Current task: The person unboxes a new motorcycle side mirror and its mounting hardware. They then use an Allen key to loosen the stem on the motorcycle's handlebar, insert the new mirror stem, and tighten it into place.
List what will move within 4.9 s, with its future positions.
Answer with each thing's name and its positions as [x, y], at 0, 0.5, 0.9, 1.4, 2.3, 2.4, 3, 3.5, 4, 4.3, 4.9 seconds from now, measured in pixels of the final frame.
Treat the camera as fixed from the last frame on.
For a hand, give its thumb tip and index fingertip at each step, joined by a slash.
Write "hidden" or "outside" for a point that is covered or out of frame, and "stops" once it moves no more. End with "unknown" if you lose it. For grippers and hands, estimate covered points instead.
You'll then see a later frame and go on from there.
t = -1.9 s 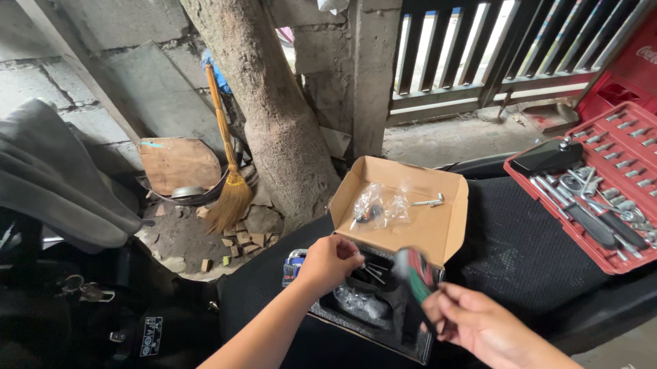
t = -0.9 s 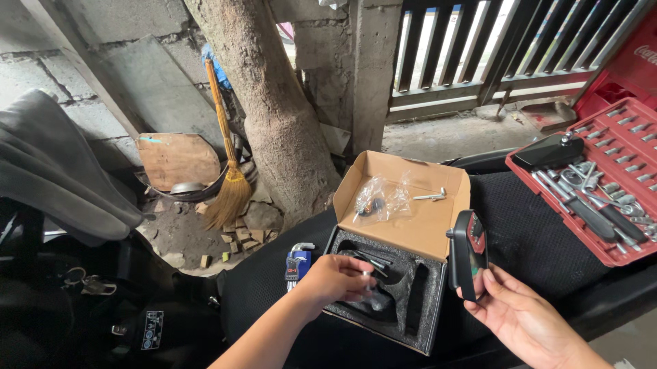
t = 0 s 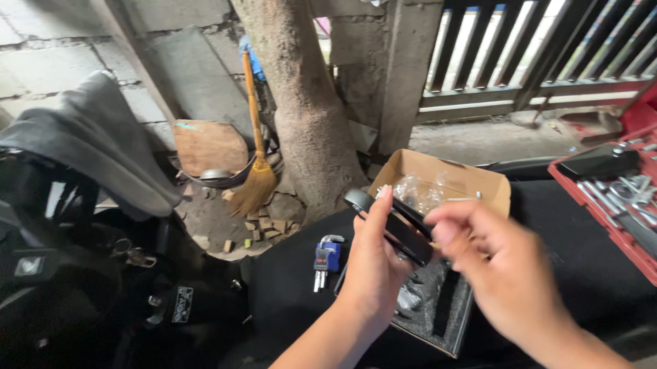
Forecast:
black motorcycle side mirror: [390, 225] [358, 241] [354, 269] [410, 242] [422, 214] [411, 218] [281, 289] [113, 350] outside outside [111, 335]
silver Allen key: [463, 199] [463, 199] [463, 199] [465, 189] [475, 143] [459, 155] [329, 197] [176, 299] outside outside [161, 290]
left hand: [378, 195]/[394, 204] [330, 196]/[391, 230] [378, 272]/[372, 261] [432, 258]/[427, 226] [451, 209]/[464, 187] [447, 209]/[461, 206] [303, 239]/[339, 263] outside outside outside [183, 331]/[36, 312]
right hand: [437, 231]/[433, 214] [372, 266]/[380, 245] [490, 204]/[486, 203] [456, 202]/[454, 197] [487, 139]/[472, 138] [467, 148]/[450, 149] [317, 162]/[311, 163] [175, 195]/[166, 223] outside outside/[13, 302] [190, 311]/[206, 310]

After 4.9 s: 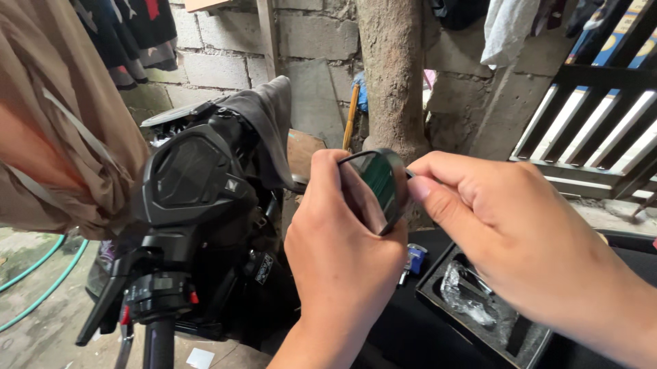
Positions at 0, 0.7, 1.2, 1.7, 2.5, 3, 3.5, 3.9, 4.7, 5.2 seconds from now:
black motorcycle side mirror: [374, 191] [430, 205] [431, 201] [435, 189] [460, 180] [443, 183] [473, 233] [474, 252] [582, 267] [560, 306]
silver Allen key: [410, 173] [462, 174] [483, 185] [480, 181] [485, 174] [489, 169] [556, 209] [571, 227] [632, 277] [583, 243]
left hand: [404, 204]/[352, 165] [416, 195]/[404, 166] [459, 225]/[419, 167] [455, 232]/[428, 177] [475, 225]/[433, 185] [459, 222]/[423, 195] [496, 266]/[481, 249] [486, 287]/[459, 262] [601, 275]/[599, 277] [576, 307]/[575, 309]
right hand: [420, 189]/[407, 203] [459, 190]/[467, 216] [488, 199]/[470, 196] [493, 191]/[485, 202] [481, 121]/[494, 188] [496, 135]/[507, 191] [527, 188]/[536, 238] [556, 212]/[550, 248] [634, 274]/[604, 268] [584, 247]/[572, 236]

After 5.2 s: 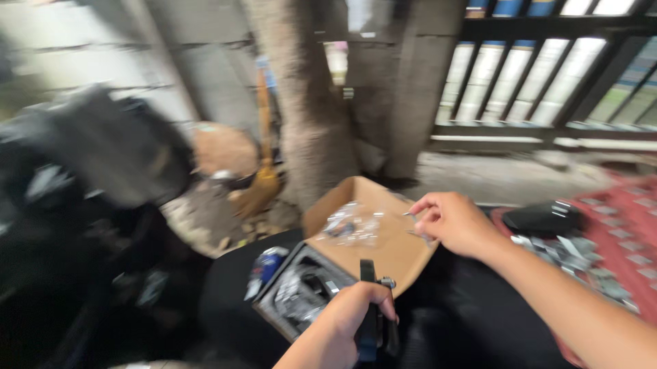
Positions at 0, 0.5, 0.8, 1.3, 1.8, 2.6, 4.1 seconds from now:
black motorcycle side mirror: [374, 310] [241, 353] outside outside outside [173, 363] [79, 256]
silver Allen key: [419, 225] [385, 239] [363, 248] stops
larger dark steel Allen key: [303, 293] [303, 293] [303, 293] [303, 293] [303, 293] [316, 276] [104, 236]
left hand: [388, 308]/[389, 309] [256, 343]/[258, 344] [189, 368]/outside outside outside [186, 359]/[187, 360] [107, 282]/[56, 222]
right hand: [424, 227]/[417, 216] [359, 223]/[359, 210] [225, 313]/[231, 301] outside [321, 307]/[323, 301] [331, 277]/[342, 280] [165, 241]/[175, 228]

